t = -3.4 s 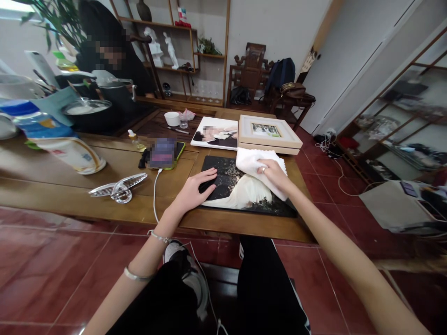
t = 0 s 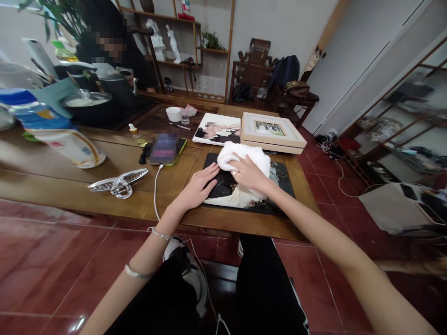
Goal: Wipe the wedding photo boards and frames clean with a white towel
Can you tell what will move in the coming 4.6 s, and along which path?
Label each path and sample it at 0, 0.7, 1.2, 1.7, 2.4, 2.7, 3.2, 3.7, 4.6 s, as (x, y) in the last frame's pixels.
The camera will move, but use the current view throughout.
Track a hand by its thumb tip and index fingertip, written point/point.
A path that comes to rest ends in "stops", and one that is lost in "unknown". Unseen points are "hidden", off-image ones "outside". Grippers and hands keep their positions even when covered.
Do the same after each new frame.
white towel: (245, 160) (282, 166) (278, 205) (277, 164) (274, 178) (274, 164) (275, 205) (259, 162) (253, 160)
right hand: (233, 169)/(222, 164) (276, 175)/(266, 168) (286, 234)/(272, 236) (277, 173)/(266, 170) (280, 189)/(278, 195) (277, 168)/(273, 171) (283, 232)/(276, 237) (257, 174)/(245, 175) (247, 172)/(235, 170)

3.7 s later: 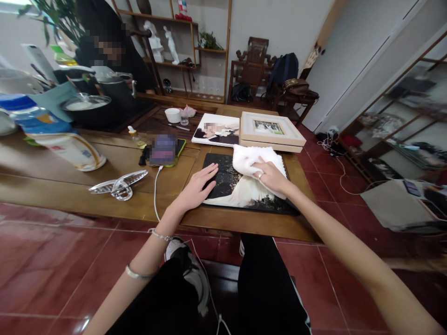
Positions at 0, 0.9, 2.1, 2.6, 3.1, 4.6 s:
white towel: (258, 162) (252, 160) (236, 196) (241, 159) (263, 162) (281, 187)
left hand: (216, 182)/(223, 168) (216, 182)/(222, 168) (209, 173)/(216, 159) (216, 180)/(221, 170) stops
right hand: (256, 174)/(244, 175) (247, 171)/(234, 170) (234, 225)/(217, 223) (231, 163)/(222, 165) (259, 167)/(248, 168) (287, 203)/(286, 212)

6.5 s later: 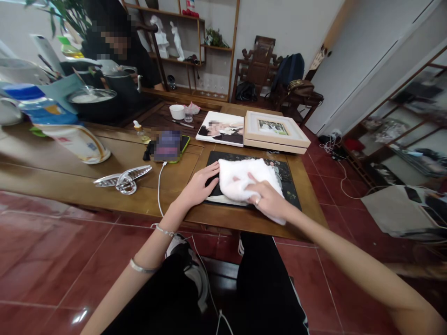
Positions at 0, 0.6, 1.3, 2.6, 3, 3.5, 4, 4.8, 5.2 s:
white towel: (249, 180) (256, 167) (258, 165) (277, 185) (263, 165) (275, 176) (247, 178) (316, 203) (332, 164)
dark wedding photo board with white back and stand: (251, 181) (251, 181) (251, 181) (251, 181) (251, 181) (251, 181) (248, 179) (273, 161) (250, 178)
left hand: (220, 179)/(226, 169) (216, 173)/(223, 162) (221, 177)/(227, 172) (221, 179)/(226, 171) (220, 177)/(224, 170) (203, 159)/(206, 147) (162, 134)/(192, 123) (215, 165)/(219, 165) (211, 163)/(213, 168)
right hand: (251, 197)/(240, 202) (244, 175)/(232, 175) (252, 169)/(246, 174) (280, 197)/(277, 204) (261, 175)/(252, 177) (269, 188)/(258, 190) (232, 202)/(230, 205) (339, 171)/(338, 168) (327, 199)/(324, 190)

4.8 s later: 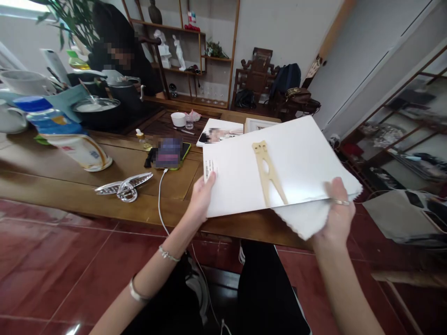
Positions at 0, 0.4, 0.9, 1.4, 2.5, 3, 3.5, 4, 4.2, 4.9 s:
white towel: (316, 210) (330, 171) (292, 188) (292, 187) (288, 210) (278, 171) (286, 200) (279, 184) (285, 207) (262, 193)
dark wedding photo board with white back and stand: (272, 167) (250, 184) (247, 187) stops
left hand: (215, 172)/(219, 172) (212, 170)/(214, 174) (214, 175)/(212, 181) (218, 183)/(213, 181) (223, 184)/(222, 171) (223, 184)/(221, 172) (223, 185)/(221, 173) (223, 185)/(220, 173) (222, 185)/(221, 173) (217, 182)/(222, 173)
right hand: (337, 179)/(337, 175) (327, 206)/(324, 197) (294, 211)/(277, 206) (294, 209)/(277, 203) (299, 240)/(279, 240) (281, 186)/(264, 178) (303, 229)/(279, 225) (279, 206)/(261, 197) (293, 238)/(271, 235) (261, 223)/(243, 219)

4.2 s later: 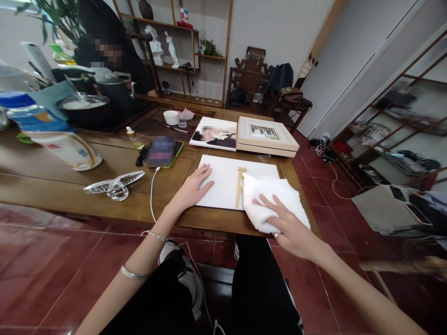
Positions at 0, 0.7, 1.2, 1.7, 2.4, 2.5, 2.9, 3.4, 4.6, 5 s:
white towel: (275, 202) (253, 189) (248, 166) (242, 201) (236, 196) (241, 200) (242, 170) (243, 198) (274, 175) (271, 189)
right hand: (282, 230)/(262, 228) (252, 217)/(235, 214) (246, 182)/(230, 176) (243, 230)/(224, 226) (229, 224)/(216, 219) (237, 229)/(221, 223) (228, 185)/(219, 177) (232, 226)/(222, 219) (275, 192)/(262, 188) (280, 209)/(267, 211)

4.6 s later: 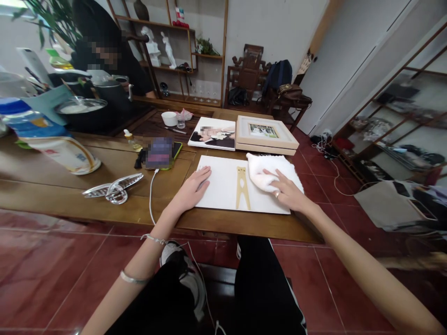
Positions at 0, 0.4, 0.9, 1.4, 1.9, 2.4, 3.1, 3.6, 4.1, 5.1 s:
white towel: (274, 174) (271, 188) (270, 171) (277, 194) (274, 179) (272, 182) (279, 208) (272, 170) (273, 185) (252, 166)
right hand: (276, 191)/(262, 187) (281, 209)/(268, 210) (268, 184)/(257, 181) (284, 216)/(268, 214) (275, 200)/(261, 196) (279, 203)/(264, 201) (293, 236)/(276, 235) (269, 185)/(256, 180) (270, 198)/(262, 192) (238, 174)/(228, 171)

